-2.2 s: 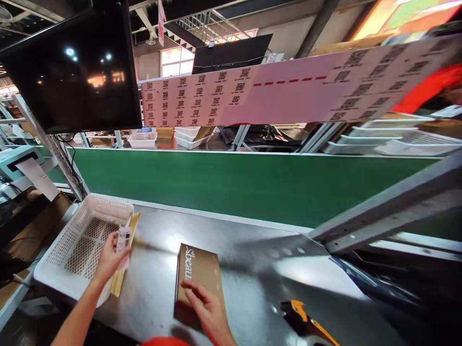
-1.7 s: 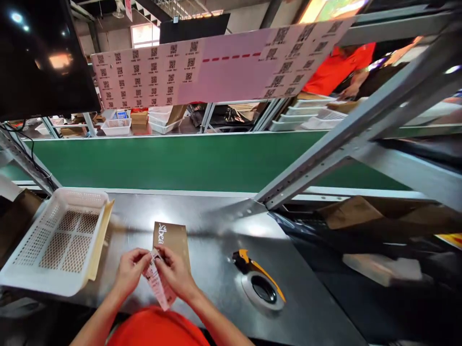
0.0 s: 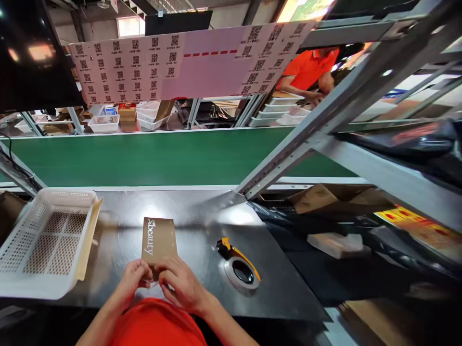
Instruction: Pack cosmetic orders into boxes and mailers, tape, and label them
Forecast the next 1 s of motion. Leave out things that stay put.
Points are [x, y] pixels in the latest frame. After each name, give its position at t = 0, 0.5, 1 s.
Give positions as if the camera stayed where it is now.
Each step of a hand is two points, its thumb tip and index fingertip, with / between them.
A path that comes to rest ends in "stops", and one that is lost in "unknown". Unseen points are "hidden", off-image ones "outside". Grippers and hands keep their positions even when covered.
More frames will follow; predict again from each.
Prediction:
white shipping label: [154, 285] [160, 299] [164, 252]
left hand: [153, 266]/[150, 275] [161, 278]/[156, 282] [128, 281]/[120, 286]
right hand: [162, 280]/[157, 283] [162, 282]/[158, 284] [173, 238]/[172, 237]

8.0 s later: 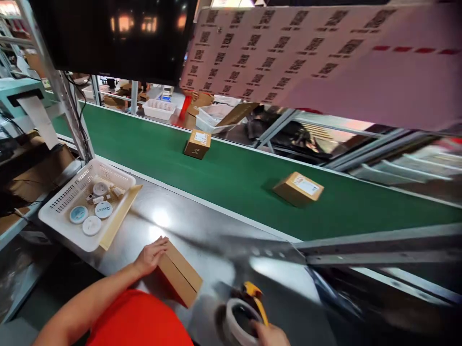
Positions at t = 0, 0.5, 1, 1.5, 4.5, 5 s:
yellow tape dispenser with tape roll: [247, 312] [191, 273] [186, 277] [184, 276] [224, 327] outside
plain brown cardboard box: [178, 273] [174, 274] [170, 272] [166, 268] [173, 270] [174, 271]
left hand: [165, 252]/[172, 250] [166, 252]/[172, 251] [164, 252]/[170, 250] [177, 257]/[175, 262] [172, 236]/[162, 247] unknown
right hand: [253, 310]/[265, 325] [204, 292]/[193, 266] [205, 300]/[190, 276] [202, 300]/[190, 278] [212, 337]/[203, 306] [303, 332]/[301, 331]

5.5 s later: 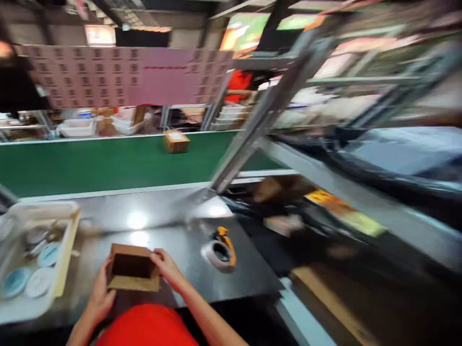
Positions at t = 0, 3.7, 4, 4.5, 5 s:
plain brown cardboard box: [134, 267] [126, 227] stops
clear bubble wrap pouch: hidden hidden hidden outside [85, 282]

